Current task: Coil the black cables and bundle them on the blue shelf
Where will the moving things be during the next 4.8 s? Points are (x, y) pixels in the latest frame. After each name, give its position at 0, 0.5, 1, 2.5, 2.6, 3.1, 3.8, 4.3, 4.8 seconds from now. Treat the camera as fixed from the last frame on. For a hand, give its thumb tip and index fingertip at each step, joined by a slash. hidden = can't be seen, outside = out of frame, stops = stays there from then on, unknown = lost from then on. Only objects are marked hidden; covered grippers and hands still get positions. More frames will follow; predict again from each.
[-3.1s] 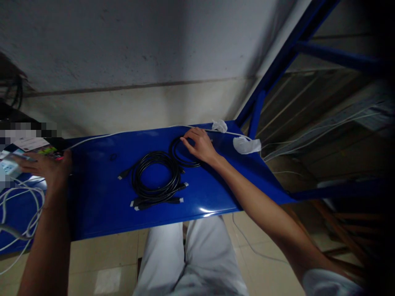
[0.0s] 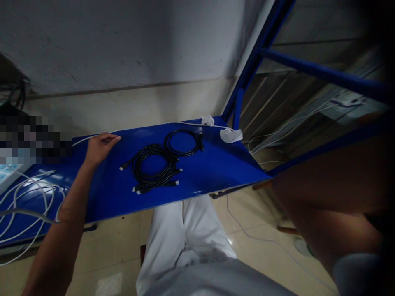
coiled black cable: (183, 142) (183, 142) (183, 137) (162, 131) (163, 131) (162, 129) (156, 137) (151, 145) (154, 151)
small black twist tie: (119, 139) (134, 136) (133, 138) hidden hidden hidden hidden hidden hidden
left hand: (120, 138)/(119, 137) (136, 138)/(135, 136) (134, 137)/(133, 136) (156, 140)/(146, 141) (154, 139)/(142, 141) (142, 134)/(126, 138) (150, 148)/(146, 153) (151, 172)/(153, 178) (134, 129)/(138, 141)

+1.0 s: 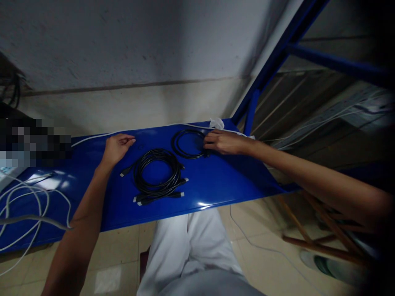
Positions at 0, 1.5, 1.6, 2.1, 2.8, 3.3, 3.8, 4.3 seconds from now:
coiled black cable: (189, 143) (167, 136) (167, 136) (167, 134) (160, 145) (154, 154) (157, 160) (161, 159)
left hand: (136, 140)/(135, 138) (160, 146)/(149, 146) (157, 144)/(144, 147) (145, 139)/(126, 143) (153, 157)/(149, 162) (153, 186)/(155, 192) (135, 136)/(140, 148) (150, 132)/(149, 139)
right hand: (211, 147)/(206, 149) (165, 147)/(159, 139) (165, 147)/(159, 139) (168, 144)/(162, 137) (164, 154)/(156, 148) (162, 134)/(159, 135) (158, 136)/(156, 139) (164, 133)/(162, 139)

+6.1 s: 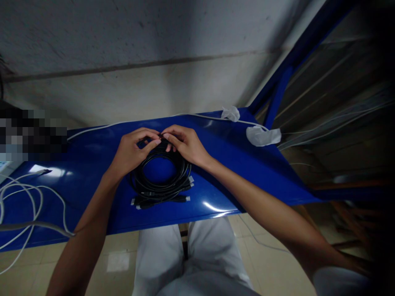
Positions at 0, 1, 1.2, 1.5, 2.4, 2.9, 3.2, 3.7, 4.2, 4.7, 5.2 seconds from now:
right hand: (163, 134)/(161, 138) (167, 130)/(162, 131) (167, 130)/(163, 130) (170, 129)/(162, 129) (162, 136)/(164, 141) (161, 136)/(167, 147) (163, 139)/(165, 146) (165, 143)/(160, 136) (164, 144)/(163, 141) stops

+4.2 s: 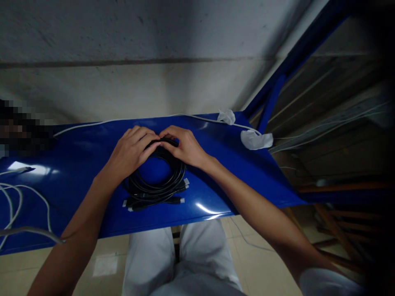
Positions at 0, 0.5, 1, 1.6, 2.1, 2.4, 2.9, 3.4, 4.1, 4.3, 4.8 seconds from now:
left hand: (159, 144)/(159, 141) (160, 142)/(157, 142) (160, 144)/(160, 138) (158, 141)/(158, 139) (157, 141)/(155, 141) (158, 140)/(157, 141) (155, 141)/(155, 141) (158, 144)/(157, 142) (173, 188)/(170, 185) (168, 185)/(166, 182) (171, 204)/(163, 183)
right hand: (159, 143)/(159, 141) (158, 142)/(158, 142) (159, 142)/(160, 143) (156, 145)/(156, 142) (159, 140)/(158, 142) (158, 140)/(161, 142) (158, 140)/(161, 143) (157, 138)/(161, 139) (158, 135)/(161, 136) (157, 138)/(161, 137) (160, 139)/(162, 137)

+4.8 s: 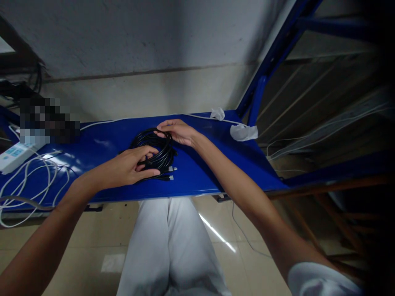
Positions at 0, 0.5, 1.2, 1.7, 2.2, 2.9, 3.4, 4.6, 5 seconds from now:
coiled black cable: (151, 150) (149, 151) (151, 153) (148, 154) (153, 152) (159, 140) (158, 137) (156, 141) (156, 141)
left hand: (160, 171)/(157, 160) (158, 169)/(148, 170) (156, 167)/(159, 161) (149, 167)/(153, 163) (155, 169)/(160, 162) (169, 152)/(173, 149) (164, 148)/(158, 142) (156, 136)/(153, 132) (155, 135)/(153, 131)
right hand: (158, 129)/(158, 127) (156, 131)/(159, 129) (155, 135)/(156, 135) (150, 128)/(151, 126) (140, 135)/(138, 134) (163, 118)/(162, 119) (160, 133)/(159, 133) (158, 124)/(160, 128) (159, 121)/(160, 128)

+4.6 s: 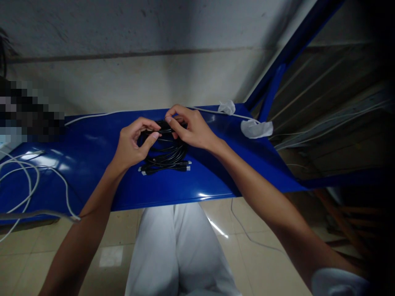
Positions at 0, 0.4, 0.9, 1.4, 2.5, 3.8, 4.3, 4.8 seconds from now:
left hand: (162, 134)/(158, 129) (161, 133)/(159, 128) (160, 132)/(157, 126) (165, 130)/(161, 131) (163, 140)/(157, 140) (162, 142)/(161, 129) (164, 144)/(163, 136) (160, 143)/(163, 137)
right hand: (165, 119)/(167, 124) (167, 116)/(167, 124) (170, 111)/(169, 121) (162, 126)/(162, 131) (162, 127)/(166, 132) (160, 134)/(166, 137) (164, 141)/(165, 141) (164, 148)/(164, 146)

